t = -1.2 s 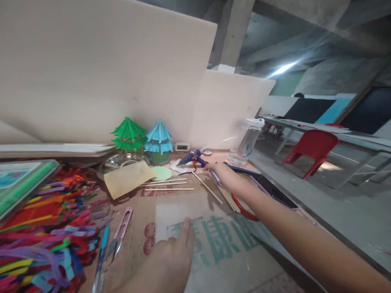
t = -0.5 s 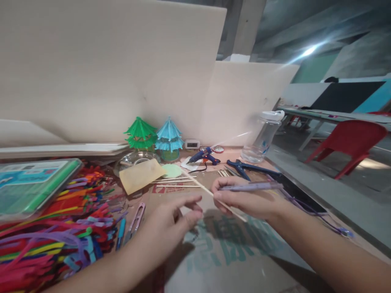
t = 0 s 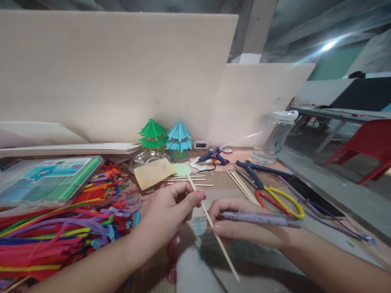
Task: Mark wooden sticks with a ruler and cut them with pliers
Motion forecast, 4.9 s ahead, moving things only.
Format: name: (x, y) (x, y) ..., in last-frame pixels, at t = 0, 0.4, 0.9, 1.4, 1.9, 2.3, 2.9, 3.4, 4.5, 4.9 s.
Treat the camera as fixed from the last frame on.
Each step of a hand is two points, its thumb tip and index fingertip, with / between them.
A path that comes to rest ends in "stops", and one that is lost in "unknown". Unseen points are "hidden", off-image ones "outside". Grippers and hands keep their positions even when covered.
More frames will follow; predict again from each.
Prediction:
purple pen: (257, 219) (272, 189) (296, 182) (239, 218) (230, 219) stops
thin wooden stick: (212, 226) (227, 187) (227, 174) (210, 205) (205, 209) stops
small clear plastic ruler: (206, 219) (206, 219) (206, 219) (206, 219) (196, 219) (193, 215) stops
left hand: (204, 191)/(199, 203) (222, 205)/(225, 224) (205, 201)/(205, 205) (191, 219)/(196, 213) (198, 240)/(209, 227) (197, 236)/(209, 221) (195, 236)/(207, 222) (192, 238)/(203, 221) (195, 236)/(203, 225) (192, 234)/(203, 223)
right hand: (211, 228)/(214, 228) (225, 185)/(226, 191) (249, 157)/(244, 167) (214, 205)/(212, 207) (210, 208)/(206, 211) stops

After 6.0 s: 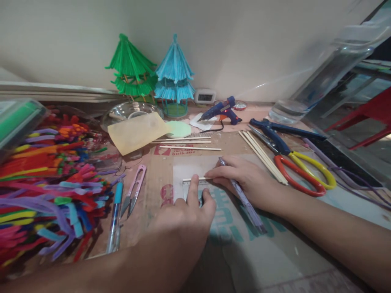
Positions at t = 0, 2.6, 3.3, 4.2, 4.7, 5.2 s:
purple pen: (240, 194) (273, 167) (273, 167) (274, 166) (274, 165) (272, 173)
thin wooden stick: (205, 178) hidden hidden hidden hidden (214, 175)
small clear plastic ruler: (197, 186) (204, 180) stops
right hand: (213, 180)/(205, 179) (225, 164)/(238, 172) (224, 165)/(238, 172) (223, 163)/(238, 171) (224, 162)/(239, 171) (225, 163)/(226, 168)

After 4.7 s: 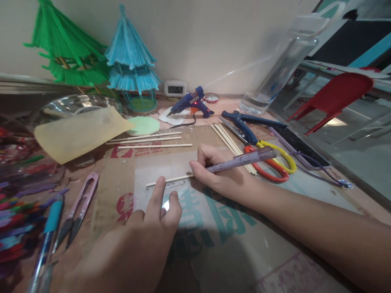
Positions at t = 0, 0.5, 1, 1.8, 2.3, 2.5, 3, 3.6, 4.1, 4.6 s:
purple pen: (239, 161) (239, 170) (219, 171) (239, 132) (221, 153) (212, 154) (318, 182) hidden (310, 139) (247, 185)
thin wooden stick: hidden (180, 178) (177, 165) (146, 155) stops
thin wooden stick: hidden hidden hidden hidden (218, 149) (219, 154) (214, 188) hidden (200, 144) (184, 161)
right hand: (190, 163)/(206, 171) (191, 163)/(194, 169) (192, 164)/(192, 166) (221, 125)/(224, 129) (221, 148)/(217, 147) (217, 149)/(216, 148) (198, 188)/(210, 181) unknown

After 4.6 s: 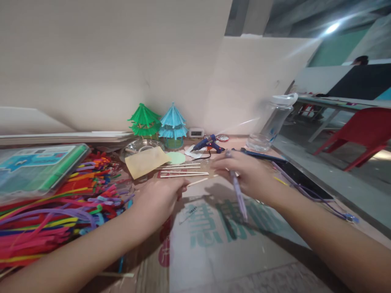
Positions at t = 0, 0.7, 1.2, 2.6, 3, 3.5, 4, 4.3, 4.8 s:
purple pen: (238, 192) (216, 202) (216, 202) (217, 207) stops
thin wooden stick: (206, 179) (198, 191) (199, 191) (196, 197) stops
small clear plastic ruler: (194, 212) (190, 205) (188, 200) (184, 203) stops
left hand: (174, 192)/(185, 188) (192, 221)/(195, 205) (182, 222)/(198, 209) (192, 223)/(199, 215) (188, 221)/(197, 214) (190, 222)/(198, 214) (179, 220)/(195, 210) (181, 226)/(196, 213) (189, 225)/(196, 215)
right hand: (217, 171)/(211, 171) (202, 190)/(199, 192) (201, 191)/(197, 191) (202, 196)/(195, 199) (202, 196)/(196, 199) (202, 196)/(196, 199) (198, 195)/(193, 198) (198, 196)/(194, 199) (201, 197)/(196, 199)

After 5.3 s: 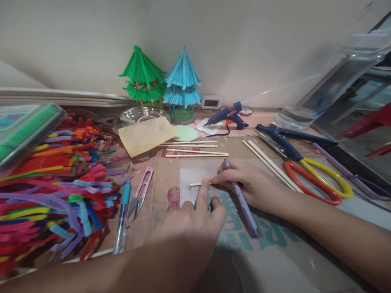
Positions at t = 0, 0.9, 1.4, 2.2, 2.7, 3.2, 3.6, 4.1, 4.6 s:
purple pen: (241, 199) (258, 194) (285, 163) (255, 196) (261, 196) (303, 174) (286, 164) (282, 167) (281, 168)
thin wooden stick: (210, 183) (216, 182) (218, 180) (213, 182) (215, 182) (218, 182) stops
left hand: (203, 217)/(210, 205) (197, 214)/(207, 203) (191, 213)/(209, 200) (187, 210)/(205, 201) (197, 212)/(207, 208) (199, 213)/(207, 209) (190, 211)/(204, 204) stops
right hand: (219, 183)/(209, 186) (227, 174)/(217, 174) (232, 162)/(243, 169) (219, 179)/(216, 183) (224, 180)/(219, 182) (239, 165)/(234, 168) (237, 165)/(251, 173) (235, 167)/(250, 175) (235, 168)/(249, 175)

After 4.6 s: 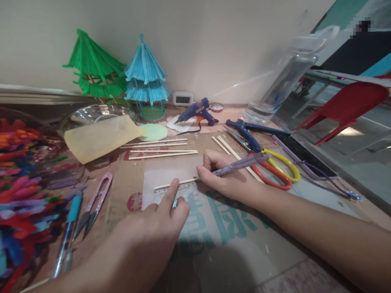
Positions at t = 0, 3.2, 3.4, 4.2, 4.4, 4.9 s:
purple pen: (237, 165) (239, 163) (239, 162) (231, 188) (229, 194) (187, 178)
thin wooden stick: (185, 181) hidden (185, 182) (180, 192) (178, 188) (152, 170)
right hand: (197, 169)/(211, 175) (198, 167)/(211, 173) (198, 166)/(212, 173) (196, 182)/(199, 183) (192, 182)/(201, 187) (166, 164)/(168, 169)

